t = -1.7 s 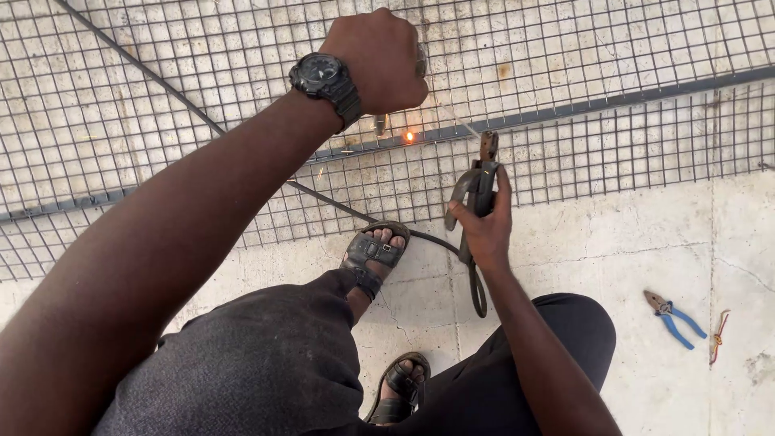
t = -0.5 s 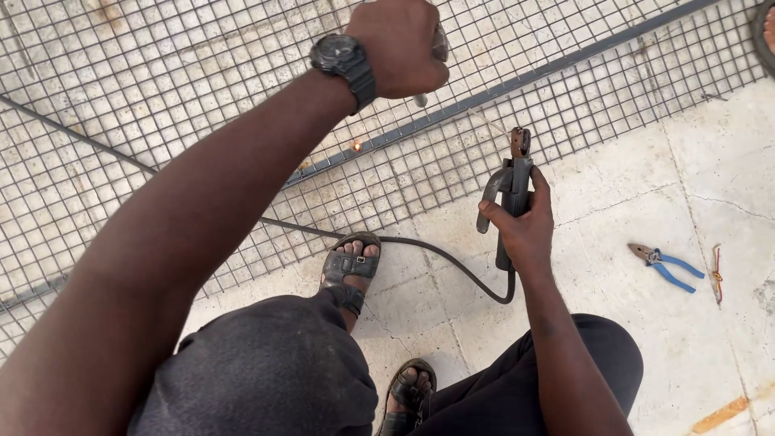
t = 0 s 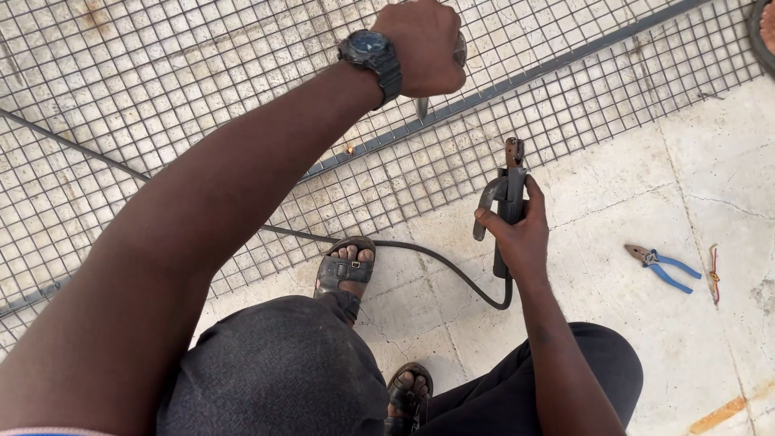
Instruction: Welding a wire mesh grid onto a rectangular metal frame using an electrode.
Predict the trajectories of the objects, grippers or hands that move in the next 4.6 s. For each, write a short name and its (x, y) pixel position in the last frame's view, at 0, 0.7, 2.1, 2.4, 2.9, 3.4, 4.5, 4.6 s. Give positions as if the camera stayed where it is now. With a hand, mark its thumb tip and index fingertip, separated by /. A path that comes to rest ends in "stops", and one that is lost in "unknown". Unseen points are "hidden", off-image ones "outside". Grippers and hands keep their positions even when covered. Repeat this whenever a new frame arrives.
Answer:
black welding electrode holder: (509, 202) (466, 182) (459, 178) (462, 175) (510, 206) (500, 203) (481, 164) (484, 182)
steel chisel: (423, 104) (435, 101) (436, 99) (439, 95) (441, 95) (452, 70) (509, 60) (504, 65)
left hand: (448, 69)/(429, 52) (481, 54)/(471, 49) (490, 44)/(480, 47) (486, 46)/(476, 48) (478, 49)/(466, 51) (475, 32)/(473, 20) (513, 38)/(506, 27) (512, 28)/(500, 22)
right hand: (480, 213)/(524, 178) (442, 201)/(479, 157) (434, 203)/(473, 155) (436, 206)/(471, 152) (480, 234)/(527, 184) (471, 237)/(520, 185) (456, 208)/(508, 154) (458, 206)/(510, 153)

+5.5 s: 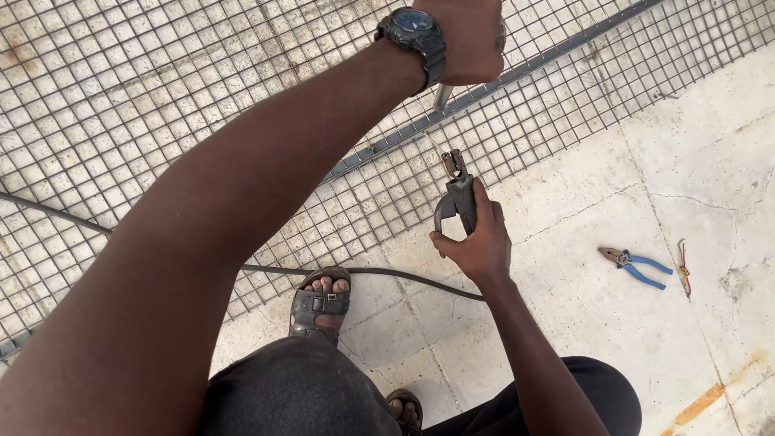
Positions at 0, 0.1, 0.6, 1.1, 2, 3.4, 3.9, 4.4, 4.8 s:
black welding electrode holder: (459, 200) (459, 200) (461, 202) (451, 204) (458, 205) (452, 189) stops
steel chisel: (443, 96) (444, 99) (478, 105) (454, 85) (445, 120) (476, 103) stops
left hand: (480, 46)/(473, 39) (485, 50)/(475, 43) (489, 75)/(466, 81) (494, 34)/(485, 39) (491, 74)/(479, 71) (519, 54)/(510, 43) stops
right hand: (433, 238)/(480, 180) (432, 238)/(479, 180) (435, 231)/(481, 177) (426, 242)/(472, 184) (431, 238)/(477, 184) (429, 228)/(470, 168) (427, 229)/(463, 171) stops

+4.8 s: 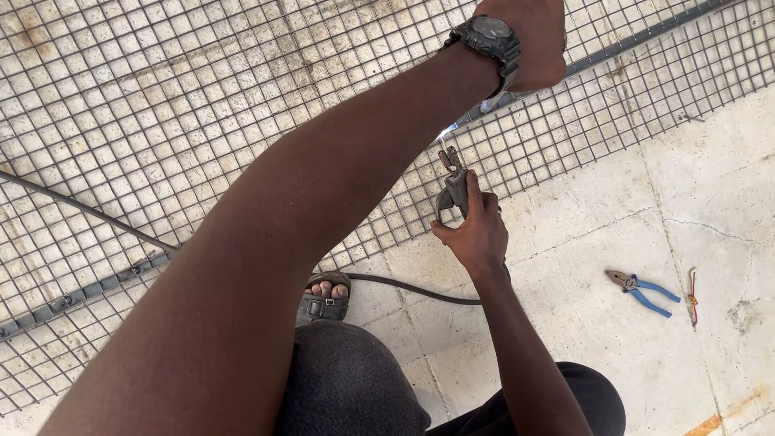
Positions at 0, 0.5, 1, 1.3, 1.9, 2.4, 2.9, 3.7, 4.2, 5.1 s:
black welding electrode holder: (455, 190) (450, 194) (487, 221) (631, 199) (667, 255) (548, 241) (491, 208) (479, 202) (488, 224) (487, 214)
steel chisel: (490, 104) (491, 100) (509, 102) (494, 106) (489, 117) (506, 118) (493, 116) (494, 111) (495, 108) (494, 122)
left hand: (537, 51)/(529, 46) (542, 42)/(532, 53) (552, 56)/(540, 50) (525, 68)/(510, 74) (519, 70)/(495, 81) (546, 85)/(534, 70) (538, 80)/(526, 72) (569, 101)/(560, 94) (530, 74)/(514, 62) (538, 96)/(527, 86)
right hand: (432, 227)/(474, 171) (433, 229)/(471, 173) (485, 270)/(509, 198) (601, 264)/(647, 172) (631, 293)/(676, 230) (513, 270)/(560, 222) (465, 244)/(517, 188) (450, 239)/(503, 184) (464, 254)/(516, 203) (461, 244)/(515, 192)

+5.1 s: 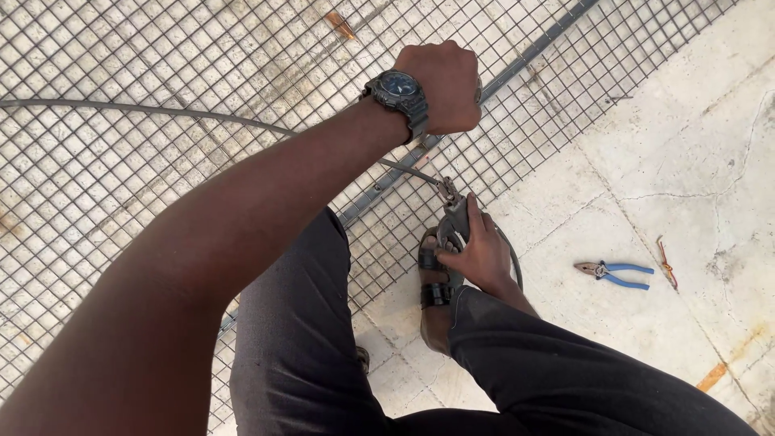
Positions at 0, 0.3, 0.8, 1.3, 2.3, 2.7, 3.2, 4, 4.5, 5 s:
black welding electrode holder: (454, 220) (448, 210) (443, 208) (440, 214) (490, 203) (483, 204) (479, 205) (461, 195) (455, 194) (454, 194)
steel chisel: (424, 139) (426, 144) (430, 139) (426, 140) (419, 142) (405, 136) (455, 96) hidden hidden hidden
left hand: (455, 106)/(445, 99) (462, 105)/(454, 99) (463, 102)/(456, 99) (464, 110)/(455, 106) (455, 104)/(439, 102) (429, 95)/(410, 97) (477, 58)/(472, 49) (501, 87)/(492, 77) stops
right hand: (437, 255)/(475, 193) (423, 247)/(465, 186) (425, 247)/(461, 182) (424, 252)/(457, 189) (469, 242)/(511, 186) (461, 241)/(508, 186) (457, 242)/(506, 186) (448, 235)/(482, 172) (443, 232)/(474, 170) (445, 233)/(473, 169)

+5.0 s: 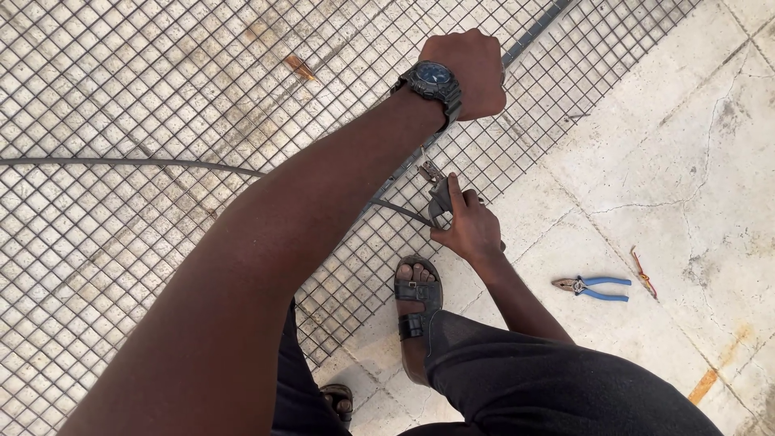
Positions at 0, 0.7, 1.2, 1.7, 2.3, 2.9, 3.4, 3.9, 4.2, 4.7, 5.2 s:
black welding electrode holder: (441, 197) (450, 188) (444, 194) (444, 194) (445, 196) (442, 195) (453, 204) (465, 201) (470, 197) (468, 199) (464, 194)
steel chisel: hidden hidden hidden hidden hidden hidden (443, 120) (442, 117) (439, 112) (461, 68) hidden
left hand: (482, 87)/(473, 81) (485, 84)/(481, 69) (489, 81)/(480, 66) (489, 78)/(481, 68) (490, 79)/(482, 60) (492, 78)/(484, 59) (483, 72)/(479, 62) (483, 73)/(472, 65) (472, 66)/(458, 60) (490, 20)/(478, 21) (486, 71)/(470, 60)
right hand: (433, 236)/(458, 172) (448, 238)/(463, 168) (438, 235)/(462, 168) (437, 236)/(459, 170) (439, 237)/(460, 171) (436, 237)/(458, 172) (446, 247)/(469, 182) (451, 241)/(486, 181) (452, 239)/(489, 178) (450, 237)/(490, 179) (446, 234)/(484, 173)

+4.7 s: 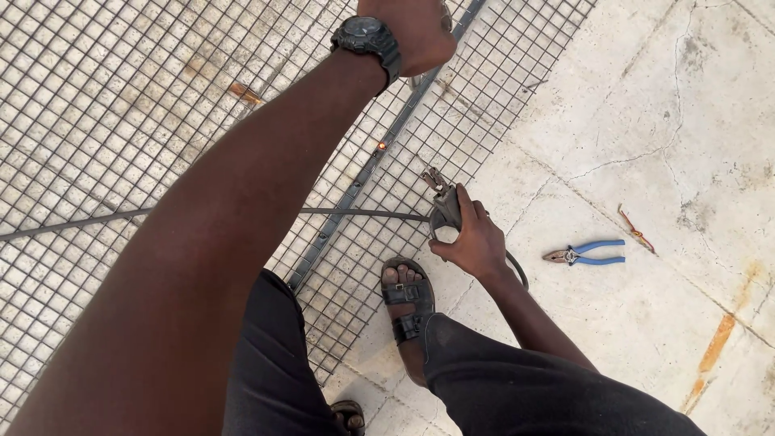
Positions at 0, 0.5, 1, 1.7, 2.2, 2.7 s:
black welding electrode holder: (444, 206) (440, 202) (438, 185) (438, 181) stops
left hand: (437, 30)/(426, 32) (438, 81)/(422, 71) (440, 74)/(426, 64) (461, 70)/(450, 52) (468, 72)/(457, 52) (469, 68)/(461, 41)
right hand: (432, 246)/(464, 184) (428, 244)/(457, 179) (428, 226)/(454, 162) (429, 222)/(454, 158) stops

